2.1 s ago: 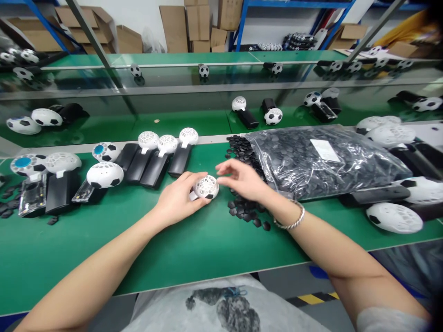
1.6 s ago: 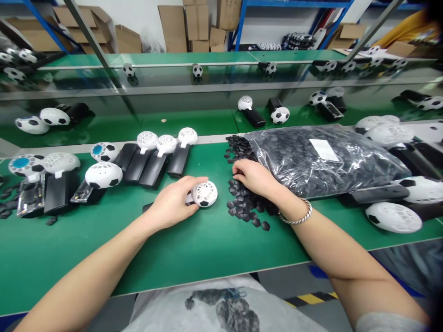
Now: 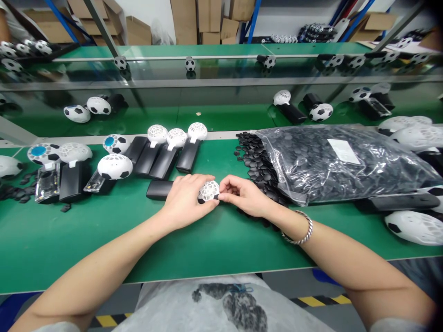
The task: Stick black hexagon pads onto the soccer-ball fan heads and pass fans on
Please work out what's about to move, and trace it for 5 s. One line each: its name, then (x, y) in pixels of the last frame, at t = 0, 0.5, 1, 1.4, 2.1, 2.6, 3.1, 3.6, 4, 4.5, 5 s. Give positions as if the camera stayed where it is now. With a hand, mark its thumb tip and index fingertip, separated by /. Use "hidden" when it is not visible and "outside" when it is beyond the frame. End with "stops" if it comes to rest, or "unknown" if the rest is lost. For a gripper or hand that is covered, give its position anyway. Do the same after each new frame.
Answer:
soccer-ball fan with black handle: (204, 192) (216, 210) (222, 176) (217, 181) (215, 179) (213, 178) (216, 180) stops
black hexagon pad: (217, 196) (223, 225) hidden hidden hidden hidden hidden hidden hidden hidden hidden
black hexagon pad: hidden hidden hidden hidden hidden (236, 187) (229, 190) (220, 195) (220, 193) hidden hidden
left hand: (216, 199)/(215, 180) (206, 218)/(231, 193) (214, 186)/(241, 175) (208, 196)/(231, 180) (215, 198)/(226, 178) (208, 194)/(223, 178) (212, 199)/(228, 179) (221, 201)/(229, 178) (218, 197)/(229, 167) (223, 194)/(220, 173) (217, 195)/(221, 173)
right hand: (219, 196)/(222, 194) (244, 184)/(242, 181) (245, 183)/(241, 181) (244, 181)/(237, 181) (234, 183)/(231, 183) (238, 191)/(236, 188) (230, 190)/(228, 192) (223, 195)/(223, 197) (219, 194)/(225, 178) (247, 185)/(246, 184) (232, 186)/(226, 186)

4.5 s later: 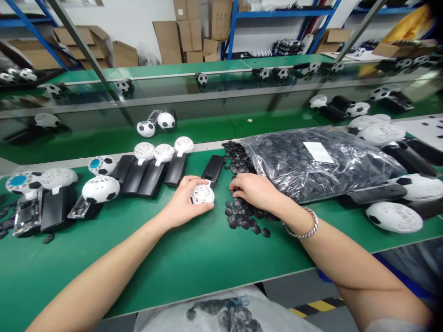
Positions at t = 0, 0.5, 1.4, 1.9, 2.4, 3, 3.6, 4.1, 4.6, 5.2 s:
right hand: (236, 193)/(235, 193) (220, 197)/(214, 197) (213, 202)/(213, 202) (212, 202)/(214, 201) (212, 200)/(213, 198) (212, 201)/(213, 199) (212, 198)/(214, 197) (212, 201)/(213, 201) (216, 202)/(212, 204) (210, 202)/(210, 203)

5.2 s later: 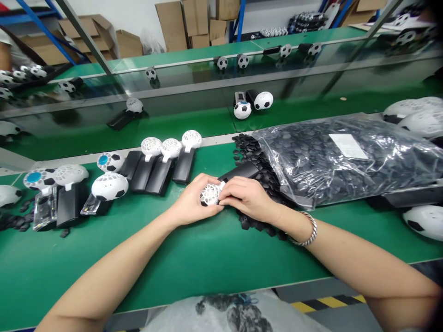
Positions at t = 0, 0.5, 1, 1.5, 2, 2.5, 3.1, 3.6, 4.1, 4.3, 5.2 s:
soccer-ball fan with black handle: (214, 192) (213, 193) (212, 136) (202, 105) (282, 115) stops
soccer-ball fan with black handle: (242, 108) (242, 108) (242, 108) (265, 89) (250, 179) (212, 190) (213, 194) (214, 206) (213, 193) (214, 193) (260, 219)
black hexagon pad: hidden hidden hidden hidden hidden hidden hidden (235, 183) (220, 200) (219, 200) (205, 217)
left hand: (221, 207)/(222, 187) (218, 205)/(221, 186) (208, 155)/(208, 139) (206, 119)/(200, 107) (225, 201)/(240, 170) (208, 202)/(205, 177) (210, 208)/(208, 175) (210, 212)/(213, 183) (217, 203)/(214, 174) (218, 203)/(214, 174) (235, 219)/(258, 195)
right hand: (220, 202)/(220, 203) (218, 200)/(222, 199) (246, 135)/(247, 122) (255, 110)/(262, 96) (265, 202)/(232, 196) (251, 177)/(248, 178) (243, 179)/(242, 180) (239, 184)/(235, 185) (224, 201)/(225, 200) (221, 203)/(225, 203) (246, 185)/(243, 185)

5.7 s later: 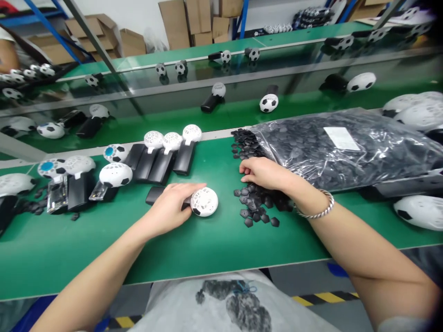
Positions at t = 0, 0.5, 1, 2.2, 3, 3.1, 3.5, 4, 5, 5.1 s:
soccer-ball fan with black handle: (198, 201) (176, 230) (165, 236) (152, 235) (176, 198) (178, 195) (177, 192) (177, 191) (178, 185) (175, 186)
left hand: (186, 207)/(207, 187) (201, 228)/(199, 192) (203, 227)/(200, 196) (207, 235)/(202, 202) (203, 206)/(216, 180) (206, 206)/(217, 180) (211, 207)/(218, 181) (217, 202)/(221, 183) (205, 201)/(210, 180) (205, 202)/(210, 182)
right hand: (244, 180)/(242, 176) (243, 183)/(241, 184) (233, 191)/(227, 191) (220, 196)/(219, 192) (227, 187)/(221, 185) (223, 192)/(217, 190) (221, 194)/(214, 198) (213, 196)/(212, 191) (247, 187)/(243, 187) (245, 186)/(241, 188)

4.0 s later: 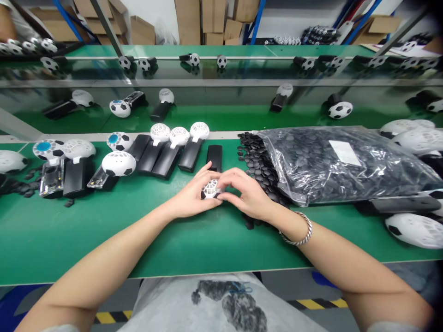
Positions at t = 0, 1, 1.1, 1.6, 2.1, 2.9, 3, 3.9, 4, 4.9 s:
soccer-ball fan with black handle: (213, 184) (214, 179) (212, 181) (206, 185) (201, 190) (213, 185) (214, 184) (233, 99) (251, 81) (292, 92)
soccer-ball fan with black handle: (123, 107) (123, 107) (123, 107) (123, 107) (123, 107) (123, 107) (123, 107) (123, 107) (189, 93) (199, 95)
black hexagon pad: hidden hidden hidden (221, 184) (224, 184) (216, 193) (216, 192) hidden hidden hidden
left hand: (222, 201)/(227, 182) (209, 199)/(216, 179) (209, 200)/(216, 180) (208, 202)/(218, 183) (208, 202)/(217, 181) (212, 201)/(217, 180) (214, 199)/(216, 180) (207, 118)/(201, 104) (201, 108)/(189, 95) (202, 118)/(209, 71)
right hand: (220, 195)/(219, 189) (251, 190)/(247, 189) (249, 188)/(245, 190) (227, 184)/(222, 181) (230, 184)/(225, 182) (218, 194)/(220, 194) (217, 193)/(220, 194) (239, 133)/(239, 118) (248, 112)/(255, 105) (250, 158)/(244, 158)

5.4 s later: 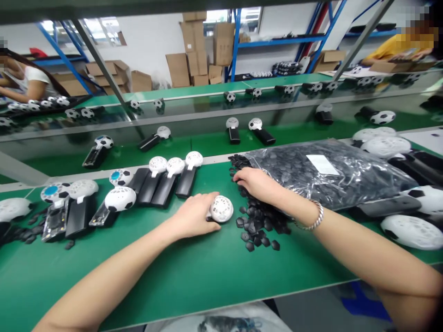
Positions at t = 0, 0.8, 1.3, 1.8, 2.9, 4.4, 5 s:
soccer-ball fan with black handle: (219, 209) (207, 201) (209, 203) (211, 202) (194, 238) (185, 243) (186, 243)
left hand: (221, 225)/(222, 193) (212, 212)/(208, 185) (216, 215)/(212, 190) (217, 215)/(212, 189) (178, 241)/(205, 223) (208, 256)/(201, 218) (206, 248)/(201, 220)
right hand: (240, 181)/(235, 183) (223, 206)/(220, 205) (220, 209)/(222, 206) (220, 210)/(217, 194) (247, 192)/(245, 196) (210, 250)/(206, 254) (203, 249)/(208, 236)

